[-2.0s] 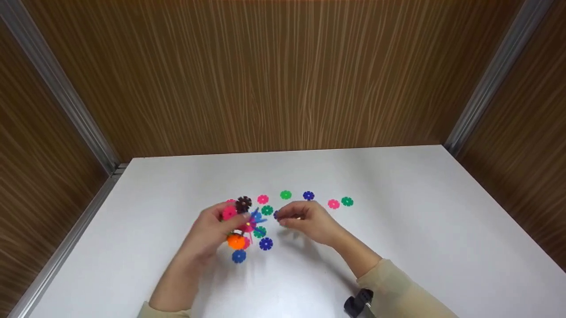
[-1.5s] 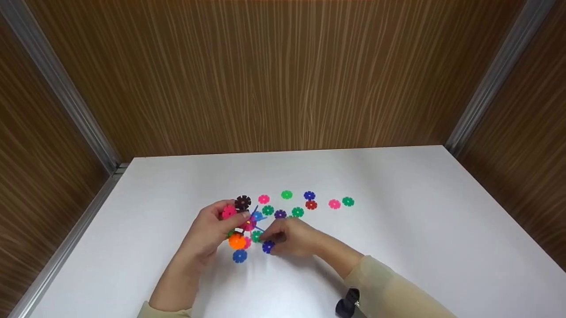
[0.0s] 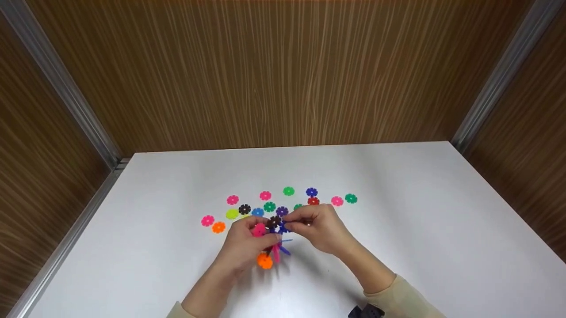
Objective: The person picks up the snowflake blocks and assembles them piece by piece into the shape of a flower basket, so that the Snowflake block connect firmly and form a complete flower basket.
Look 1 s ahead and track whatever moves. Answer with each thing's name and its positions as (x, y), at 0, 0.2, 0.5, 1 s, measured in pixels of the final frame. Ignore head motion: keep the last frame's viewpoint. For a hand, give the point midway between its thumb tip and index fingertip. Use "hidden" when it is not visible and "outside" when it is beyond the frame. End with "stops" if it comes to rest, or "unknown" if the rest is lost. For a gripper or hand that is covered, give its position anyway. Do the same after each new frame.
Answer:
multicolored snowflake block assembly: (272, 243) (275, 241) (274, 244) (259, 231)
pink snowflake block: (259, 230) (260, 229) (256, 234) (240, 223)
dark brown snowflake block: (274, 223) (275, 221) (267, 225) (250, 213)
dark blue snowflake block: (284, 227) (285, 224) (281, 223) (264, 208)
left hand: (282, 226) (284, 225) (284, 225) (268, 213)
right hand: (289, 221) (289, 218) (291, 210) (295, 212)

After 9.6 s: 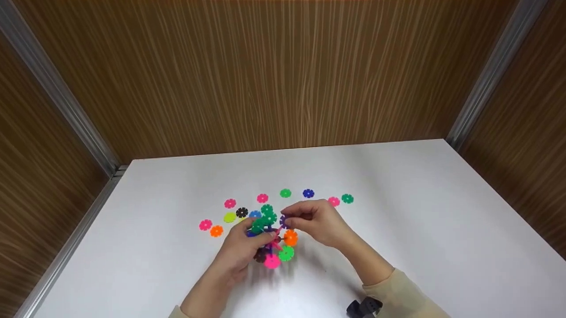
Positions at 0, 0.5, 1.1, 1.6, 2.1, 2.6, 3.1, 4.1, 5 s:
multicolored snowflake block assembly: (272, 240) (271, 239) (273, 242) (275, 246) (277, 247) (280, 244) (280, 241) (280, 244) (281, 228)
pink snowflake block: (272, 261) (273, 260) (274, 262) (275, 266) (275, 267) (277, 266) (271, 260) (266, 264) (270, 243)
dark blue snowflake block: (251, 234) (251, 234) (253, 236) (256, 237) (258, 237) (260, 235) (261, 232) (263, 234) (274, 225)
teal green snowflake block: (258, 226) (256, 225) (258, 228) (261, 231) (264, 231) (270, 227) (274, 223) (276, 227) (287, 215)
teal green snowflake block: (269, 218) (268, 217) (272, 221) (276, 225) (278, 226) (285, 223) (289, 220) (289, 225) (297, 211)
purple snowflake block: (286, 222) (286, 222) (285, 226) (287, 230) (288, 232) (293, 234) (298, 236) (298, 242) hidden
left hand: (275, 224) (275, 224) (278, 226) (283, 232) (285, 231) (284, 235) (285, 228) (283, 235) (278, 213)
right hand: (288, 216) (288, 218) (287, 223) (289, 226) (290, 227) (286, 228) (289, 223) (288, 230) (294, 209)

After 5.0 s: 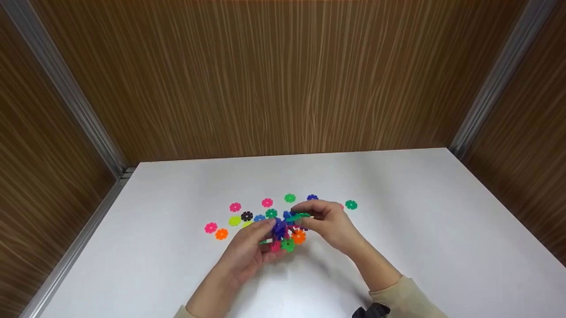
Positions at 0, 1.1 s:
dark blue snowflake block: (279, 229) (290, 234)
teal green snowflake block: (293, 219) (302, 230)

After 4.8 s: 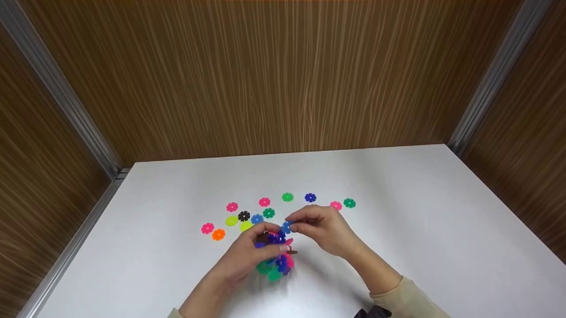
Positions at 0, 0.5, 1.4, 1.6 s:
multicolored snowflake block assembly: (275, 255) (278, 258) (235, 225) (237, 226)
teal green snowflake block: (264, 267) (263, 267) (217, 239) (221, 241)
teal green snowflake block: (274, 274) (271, 275) (229, 243) (233, 245)
purple snowflake block: (285, 269) (287, 273) (246, 238) (250, 240)
light blue snowflake block: (287, 228) (283, 232) (230, 199) (235, 201)
left hand: (290, 234) (292, 236) (239, 206) (244, 207)
right hand: (294, 223) (290, 228) (259, 244) (260, 251)

